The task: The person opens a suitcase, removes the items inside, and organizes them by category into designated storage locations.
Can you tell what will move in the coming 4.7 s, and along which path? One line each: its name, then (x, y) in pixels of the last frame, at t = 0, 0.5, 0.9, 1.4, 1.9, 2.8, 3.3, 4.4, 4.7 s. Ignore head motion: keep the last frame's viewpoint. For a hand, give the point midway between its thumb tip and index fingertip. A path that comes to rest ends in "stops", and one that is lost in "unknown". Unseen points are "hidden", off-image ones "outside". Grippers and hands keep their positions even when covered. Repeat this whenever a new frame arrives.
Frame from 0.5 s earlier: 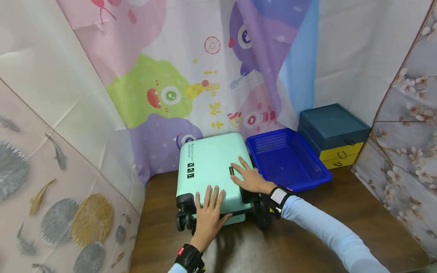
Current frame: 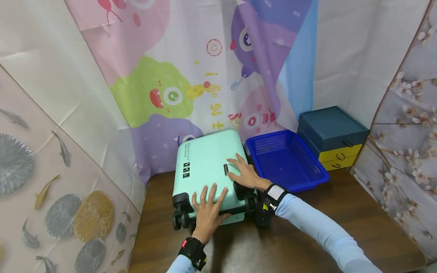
mint green suitcase: (210, 176) (206, 174) (200, 176) (186, 178) (185, 181) (188, 192) stops
left hand: (226, 199) (211, 190) (183, 186) (154, 189) (144, 197) (143, 224) (155, 202) (205, 184) (213, 190)
right hand: (225, 165) (223, 149) (234, 182) (235, 206) (242, 206) (243, 205) (238, 201) (243, 178) (240, 186)

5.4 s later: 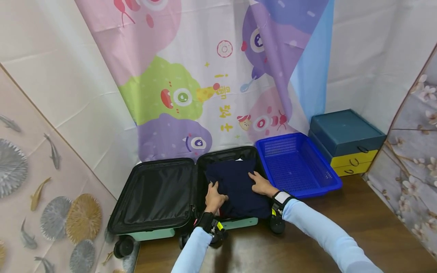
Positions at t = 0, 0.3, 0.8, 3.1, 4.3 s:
folded navy garment: (237, 187) (247, 180) (274, 169) (301, 168) (301, 168)
folded red garment: (229, 218) (229, 218) (229, 218) (229, 218) (230, 194)
left hand: (220, 186) (228, 178) (252, 167) (258, 192) (223, 198)
right hand: (249, 178) (256, 169) (281, 160) unknown

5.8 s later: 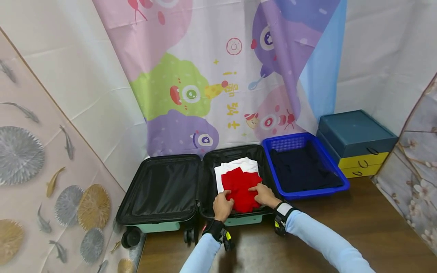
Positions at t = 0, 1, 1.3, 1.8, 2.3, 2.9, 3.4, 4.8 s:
folded red garment: (242, 189) (267, 169) (280, 167) (294, 169) (297, 172) (300, 171) stops
folded white garment: (235, 166) (235, 166) (235, 166) (235, 166) (235, 166) (235, 166) (235, 166) (236, 183)
left hand: (229, 192) (254, 175) (269, 174) (279, 181) (278, 190) (278, 197) (270, 192) (225, 195)
right hand: (250, 192) (274, 172) (287, 169) (299, 171) (303, 174) (287, 182) (300, 176) (253, 197)

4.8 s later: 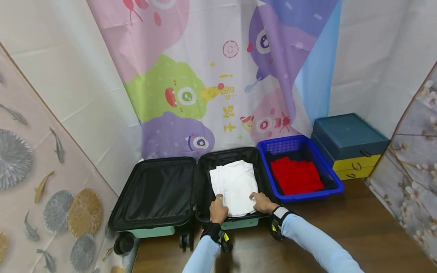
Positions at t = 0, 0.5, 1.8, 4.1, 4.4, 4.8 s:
folded white garment: (235, 187) (235, 189) (247, 179) (297, 170) stops
left hand: (221, 198) (226, 197) (231, 180) (280, 196) stops
right hand: (249, 200) (247, 198) (257, 179) (280, 187) unknown

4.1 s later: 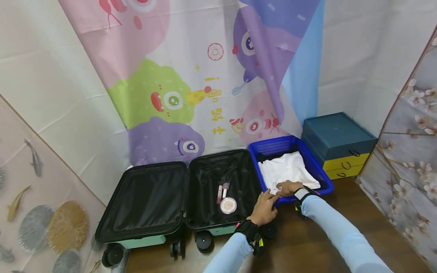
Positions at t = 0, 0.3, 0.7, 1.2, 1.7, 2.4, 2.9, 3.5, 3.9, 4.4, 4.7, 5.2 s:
teal and yellow drawer box: (339, 145) (339, 145) (339, 145) (339, 145) (339, 145) (339, 145) (338, 144) (341, 147) (345, 151) (346, 152) (351, 156) (354, 159)

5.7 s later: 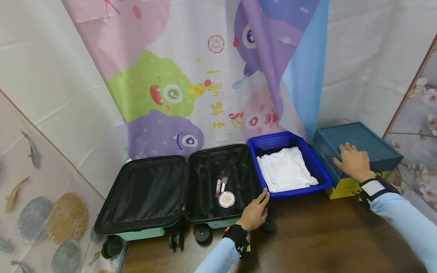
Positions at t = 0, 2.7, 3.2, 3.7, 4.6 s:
teal and yellow drawer box: (356, 158) hidden hidden (364, 211) (349, 213)

